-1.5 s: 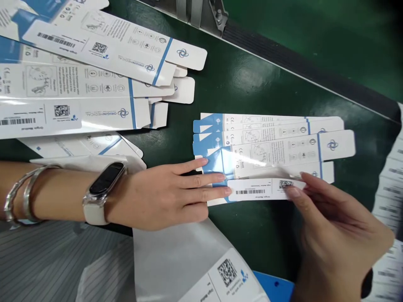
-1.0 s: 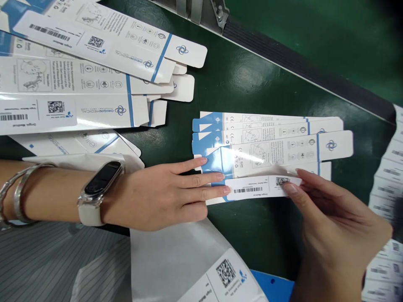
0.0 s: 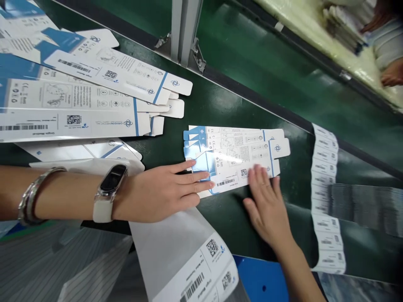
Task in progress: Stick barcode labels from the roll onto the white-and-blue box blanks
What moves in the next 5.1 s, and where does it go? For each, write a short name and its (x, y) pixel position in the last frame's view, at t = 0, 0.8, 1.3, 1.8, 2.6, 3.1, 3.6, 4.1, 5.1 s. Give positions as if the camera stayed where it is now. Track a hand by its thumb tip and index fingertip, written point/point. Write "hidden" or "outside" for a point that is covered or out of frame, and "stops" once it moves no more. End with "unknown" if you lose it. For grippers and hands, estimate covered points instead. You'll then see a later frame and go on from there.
white-and-blue box blank: (236, 163) (290, 89) (145, 78) stops
white barcode label: (232, 179) (249, 103) (126, 87) stops
white barcode label: hidden hidden hidden hidden (183, 258) (189, 248) (285, 204) (239, 177) (233, 172)
white label backing strip: (183, 252) (172, 255) (177, 220) (159, 241) (168, 243) (169, 240) (176, 242) (183, 240) (182, 232)
left hand: (187, 200)/(192, 201) (186, 203)/(186, 201) (198, 188)/(201, 175) (218, 238)/(203, 231) (199, 226)/(203, 229) (197, 221)/(199, 229) (184, 213)/(193, 217) (192, 210)/(187, 212) (192, 204)/(191, 206)
right hand: (241, 199)/(245, 173) (345, 142)/(378, 122) (213, 229)/(223, 194) (214, 246)/(225, 216) (240, 253)/(243, 273) (218, 235)/(211, 236) (302, 209)/(313, 194) (254, 173)/(261, 164) (247, 168)/(257, 159)

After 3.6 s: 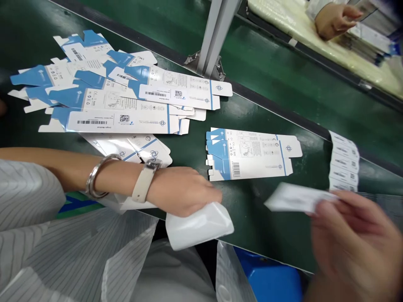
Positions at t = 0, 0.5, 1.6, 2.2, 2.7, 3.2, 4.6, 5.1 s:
white-and-blue box blank: (253, 156) (253, 156) (253, 156) (253, 156) (253, 156) (260, 159) (178, 115) (178, 115)
white barcode label: (301, 200) (254, 176) (249, 169) (247, 168) (243, 169) (247, 170) (175, 129) (175, 129)
white barcode label: hidden hidden hidden hidden hidden hidden (213, 219) (220, 227)
white label backing strip: (198, 225) (205, 222) (204, 216) (204, 219) (200, 225) (198, 228) (185, 217) (185, 224)
left hand: (206, 201)/(212, 206) (213, 199)/(207, 202) (211, 195)/(211, 196) (209, 192)/(211, 195) (209, 194)/(212, 194) (207, 195)/(212, 195) (222, 218)/(212, 222) (223, 218)/(206, 218)
right hand: (318, 203)/(330, 191) (269, 172)/(277, 165) (263, 167)/(272, 160) (262, 169)/(272, 158) (232, 191)/(242, 163) (286, 170)/(309, 163) (221, 219)/(231, 201) (241, 238)/(241, 246)

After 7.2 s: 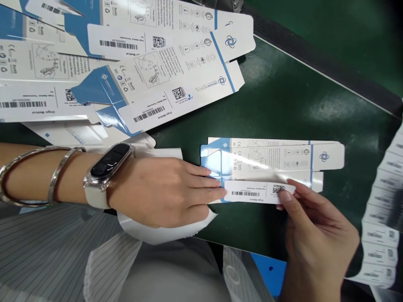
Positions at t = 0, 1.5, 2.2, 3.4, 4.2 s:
white barcode label: (259, 192) (276, 181) (274, 187) (273, 182) (273, 182)
white label backing strip: (167, 231) (175, 232) (176, 236) (179, 226) (181, 223)
left hand: (200, 211)/(191, 205) (200, 221)/(213, 220) (200, 220)/(207, 212) (205, 205)/(201, 201) (205, 204)/(206, 200)
right hand: (280, 190)/(296, 181) (296, 188)/(319, 172) (297, 190)/(310, 182) (297, 196)/(317, 179) (294, 195)/(312, 178)

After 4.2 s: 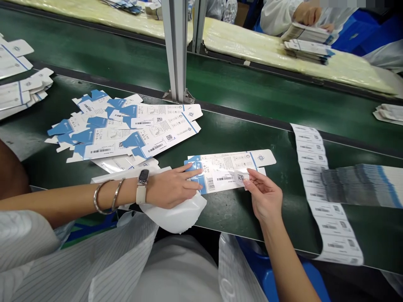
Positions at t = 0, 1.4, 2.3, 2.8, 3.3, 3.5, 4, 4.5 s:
white label backing strip: (176, 215) (111, 242) hidden hidden hidden hidden hidden hidden
left hand: (191, 198)/(193, 199) (137, 201)/(151, 193) (238, 164)/(250, 158) stops
right hand: (243, 182)/(249, 170) (242, 179)/(246, 165) (240, 198)/(242, 179) (239, 204)/(240, 185) (237, 200)/(236, 187) (237, 200)/(237, 190) (235, 198)/(234, 191) (232, 198)/(231, 192)

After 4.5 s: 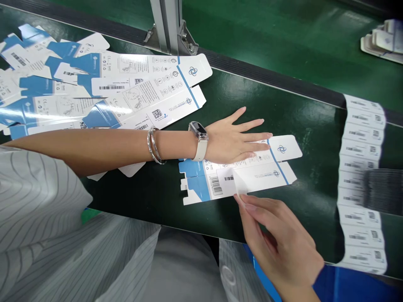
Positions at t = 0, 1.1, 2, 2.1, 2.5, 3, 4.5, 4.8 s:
white barcode label: (237, 181) (235, 184) (232, 188) (232, 188) (231, 190) (229, 195) hidden (251, 208)
left hand: (253, 154)/(272, 147) (253, 155)/(272, 147) (254, 154)/(272, 147) (254, 154)/(273, 147) (254, 154)/(272, 147) (255, 157)/(271, 147) (252, 154)/(270, 147) (263, 138)/(259, 129)
right hand: (240, 209)/(241, 206) (238, 215)/(237, 215) (242, 227)/(231, 227) (242, 230)/(231, 229) (241, 246)/(228, 236) (234, 248)/(226, 245) unknown

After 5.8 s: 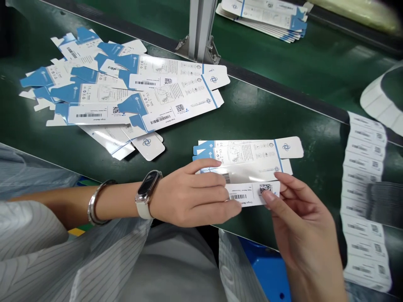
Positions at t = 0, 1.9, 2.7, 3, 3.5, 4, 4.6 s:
white barcode label: (252, 194) (252, 193) (234, 213) (235, 198) (244, 186) (241, 179) (233, 201)
left hand: (230, 208)/(230, 206) (247, 182)/(231, 168) (212, 216)/(219, 214) (209, 198)/(213, 179) (215, 186)/(220, 168) (215, 185)/(217, 167) (203, 197)/(209, 178)
right hand: (264, 193)/(274, 174) (264, 201)/(263, 190) (247, 218)/(258, 204) (240, 203)/(253, 179) (246, 186)/(255, 172) (244, 181)/(248, 166) (238, 203)/(242, 189)

